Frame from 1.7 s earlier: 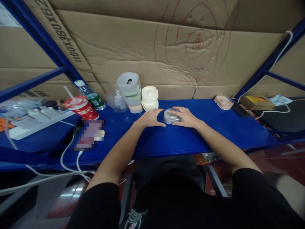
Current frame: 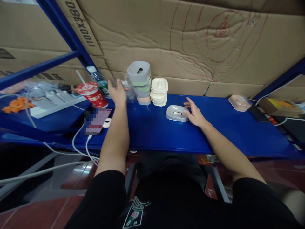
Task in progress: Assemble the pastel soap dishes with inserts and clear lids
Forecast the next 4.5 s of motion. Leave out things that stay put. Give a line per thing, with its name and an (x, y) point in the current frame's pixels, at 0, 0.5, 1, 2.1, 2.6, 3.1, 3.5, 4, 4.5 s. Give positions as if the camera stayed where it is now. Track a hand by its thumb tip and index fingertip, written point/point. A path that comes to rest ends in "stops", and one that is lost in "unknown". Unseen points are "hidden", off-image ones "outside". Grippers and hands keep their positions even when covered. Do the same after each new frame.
lavender slotted soap dish insert: (177, 113) (177, 113) (180, 105) (138, 64) stops
pink slotted soap dish insert: (240, 103) (240, 103) (240, 103) (240, 103) (240, 103) (240, 103) (234, 103) (182, 112) (179, 112)
cream soap dish base: hidden hidden (177, 117) (177, 114) (167, 80) (161, 83) stops
clear plastic lid: (240, 101) (240, 101) (240, 101) (240, 101) (240, 101) (240, 101) (234, 101) (183, 110) (181, 101)
left hand: (118, 77)/(111, 78) (165, 98)/(162, 94) (174, 114)/(173, 98) (145, 70)/(125, 59) (143, 84)/(129, 74) (141, 83)/(134, 75) (142, 84)/(129, 75) (171, 106)/(171, 101) (169, 102)/(172, 98)
right hand: (183, 111)/(185, 96) (178, 122)/(179, 104) (183, 114)/(185, 100) (185, 121)/(184, 118) (168, 92)/(169, 89) (189, 90)/(194, 80) (226, 109)/(236, 103) (183, 120)/(181, 107) (187, 107)/(183, 98)

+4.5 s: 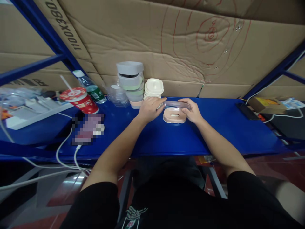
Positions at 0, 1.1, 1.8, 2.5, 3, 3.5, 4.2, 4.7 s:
pink slotted soap dish insert: (174, 115) (174, 115) (173, 113) (173, 110) (173, 101) (123, 50) (127, 62) (127, 62)
cream soap dish base: hidden hidden hidden (176, 121) (176, 121) (176, 121) (176, 116) (164, 77)
clear plastic lid: (175, 104) hidden (112, 86) stops
right hand: (181, 110)/(177, 101) (175, 116)/(173, 106) (173, 120)/(170, 108) (174, 117)/(173, 104) (178, 111)/(181, 92) (185, 116)/(179, 117) (183, 121)/(181, 120) (169, 89)/(169, 88)

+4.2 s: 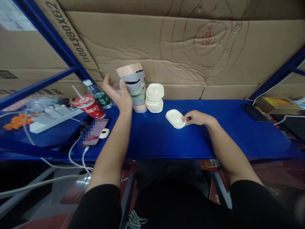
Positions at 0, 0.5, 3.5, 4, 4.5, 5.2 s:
cream soap dish base: (176, 118) (162, 82) (155, 88) stops
left hand: (121, 80)/(108, 76) (133, 99)/(122, 94) (132, 96)/(125, 93) (132, 96)/(124, 93) (136, 98)/(125, 93) (138, 99)/(127, 93)
right hand: (185, 124)/(183, 122) (170, 93)/(170, 91) unknown

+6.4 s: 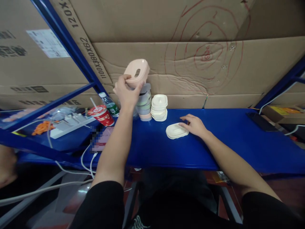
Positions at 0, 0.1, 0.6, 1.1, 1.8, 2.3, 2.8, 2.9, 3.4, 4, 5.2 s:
pink slotted soap dish insert: (154, 80) (155, 80) (177, 123) (177, 127) (174, 129) stops
clear plastic lid: (126, 102) (126, 102) (126, 102) (126, 102) (125, 103) (141, 101) (166, 99) (176, 110) (174, 120) (175, 126) (174, 126)
right hand: (180, 122)/(180, 118) (185, 115)/(184, 112) (186, 120)/(184, 120) (185, 126)/(183, 124) (183, 127)/(180, 123) (183, 126)/(180, 123) (185, 115)/(188, 104) (186, 115)/(188, 104) (181, 115)/(186, 126) (180, 121)/(188, 131) (179, 122)/(188, 132)

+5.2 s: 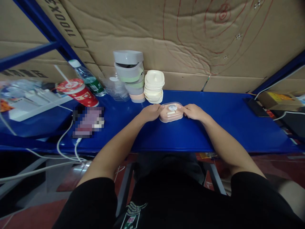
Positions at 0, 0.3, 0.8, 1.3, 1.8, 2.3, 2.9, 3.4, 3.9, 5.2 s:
lavender slotted soap dish insert: (128, 57) (128, 57) (128, 57) (128, 57) (128, 57) (128, 57) (128, 57) (130, 56) (179, 102) (172, 114)
pink slotted soap dish insert: (171, 113) (173, 112) (187, 109) (223, 98) stops
cream soap dish base: (154, 78) (154, 78) (154, 78) (154, 78) (154, 80) (171, 87) (173, 118) (174, 119) (174, 119) hidden
clear plastic lid: (172, 110) (174, 110) (188, 107) (223, 96) stops
left hand: (164, 106)/(160, 114) (168, 109)/(162, 115) (171, 114)/(171, 108) (161, 97)/(157, 87) (155, 90)/(152, 84) (163, 102)/(163, 97) (168, 116)/(165, 111) (138, 59)/(122, 55) (172, 115)/(172, 100) (164, 123)/(168, 112)
right hand: (177, 106)/(185, 116) (180, 103)/(187, 111) (180, 108)/(181, 104) (204, 96)/(205, 92) (178, 113)/(176, 106) (191, 92)/(183, 92) (178, 115)/(186, 119) (177, 115)/(185, 118) (199, 86)/(189, 102) (177, 110)/(178, 110)

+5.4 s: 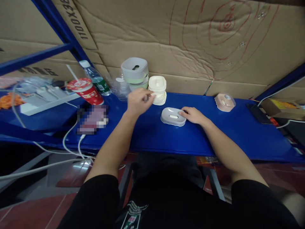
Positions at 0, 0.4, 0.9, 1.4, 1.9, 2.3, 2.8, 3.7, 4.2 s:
left hand: (155, 97)/(152, 95) (128, 84)/(120, 80) (128, 85)/(121, 86) (122, 87)/(101, 83) (122, 90)/(108, 94) (122, 89)/(108, 93) (123, 86)/(109, 76) (124, 85)/(115, 85) (117, 83)/(114, 85)

